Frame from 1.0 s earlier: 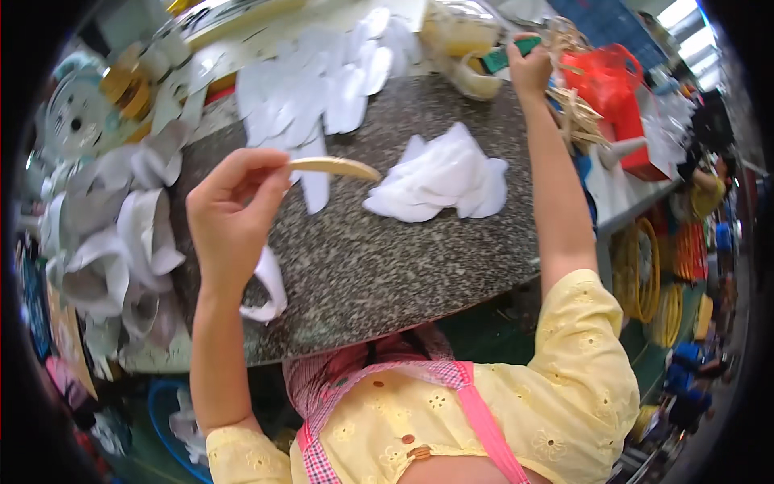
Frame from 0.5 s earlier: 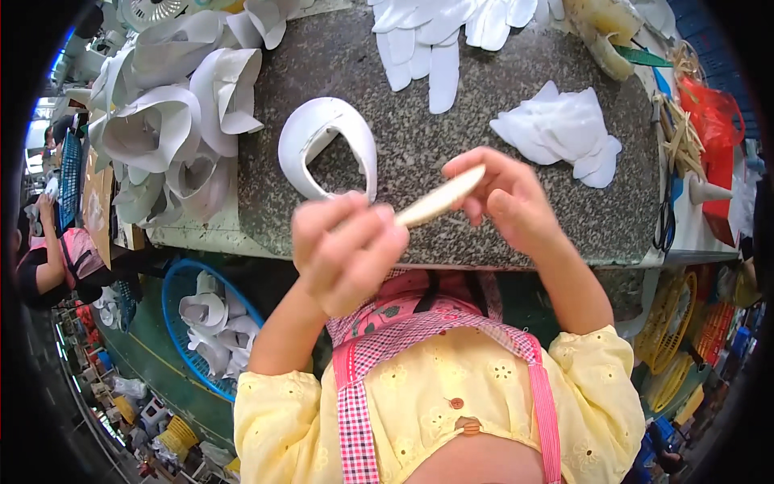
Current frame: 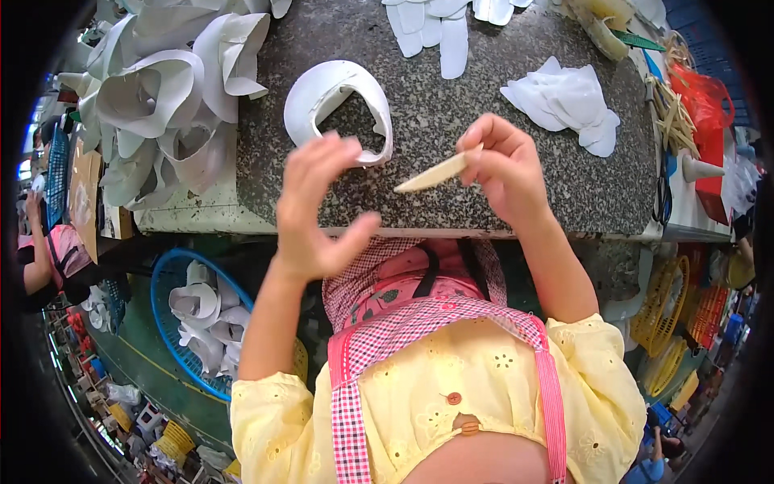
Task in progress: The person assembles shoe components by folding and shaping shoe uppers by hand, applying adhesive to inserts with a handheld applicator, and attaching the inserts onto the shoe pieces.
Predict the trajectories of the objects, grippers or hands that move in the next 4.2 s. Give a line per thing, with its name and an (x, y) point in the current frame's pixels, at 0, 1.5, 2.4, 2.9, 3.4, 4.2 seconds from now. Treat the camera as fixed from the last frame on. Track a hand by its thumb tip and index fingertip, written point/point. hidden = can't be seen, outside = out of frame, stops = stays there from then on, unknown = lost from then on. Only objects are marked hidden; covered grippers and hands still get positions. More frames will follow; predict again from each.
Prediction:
wooden spatula: (435, 174) (497, 79) (493, 59) stops
white shoe upper: (337, 111) (317, 112) (345, 92) (348, 111) (366, 51) (438, 209)
long white oval insert: hidden hidden outside (559, 2) (450, 175) (504, 273)
left hand: (373, 202)/(370, 154) (400, 132)/(360, 85) (395, 82)/(384, 75) (333, 74)/(329, 63) (405, 105)/(379, 67) (403, 303)/(401, 251)
right hand: (468, 156)/(469, 144) (505, 58)/(503, 54) outside (609, 23)/(603, 9) (501, 128)/(490, 116) (533, 270)/(534, 257)

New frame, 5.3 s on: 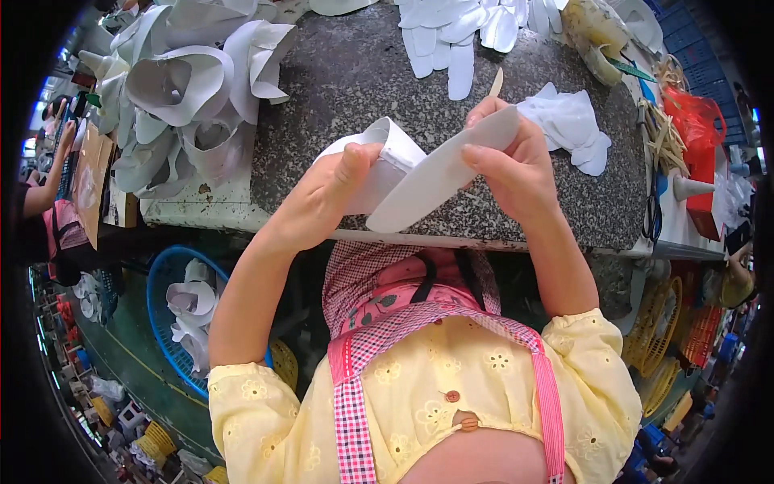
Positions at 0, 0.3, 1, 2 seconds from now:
white shoe upper: (373, 166) (377, 163) (376, 158) (389, 121)
long white oval insert: (441, 171) (442, 167) (429, 153) (415, 335)
left hand: (350, 143)/(400, 155) (354, 135)/(403, 152) (379, 126)/(405, 155) (394, 87)/(415, 107)
right hand: (469, 150)/(469, 131) (465, 147)/(465, 130) (447, 134)/(450, 114) (462, 340)/(464, 329)

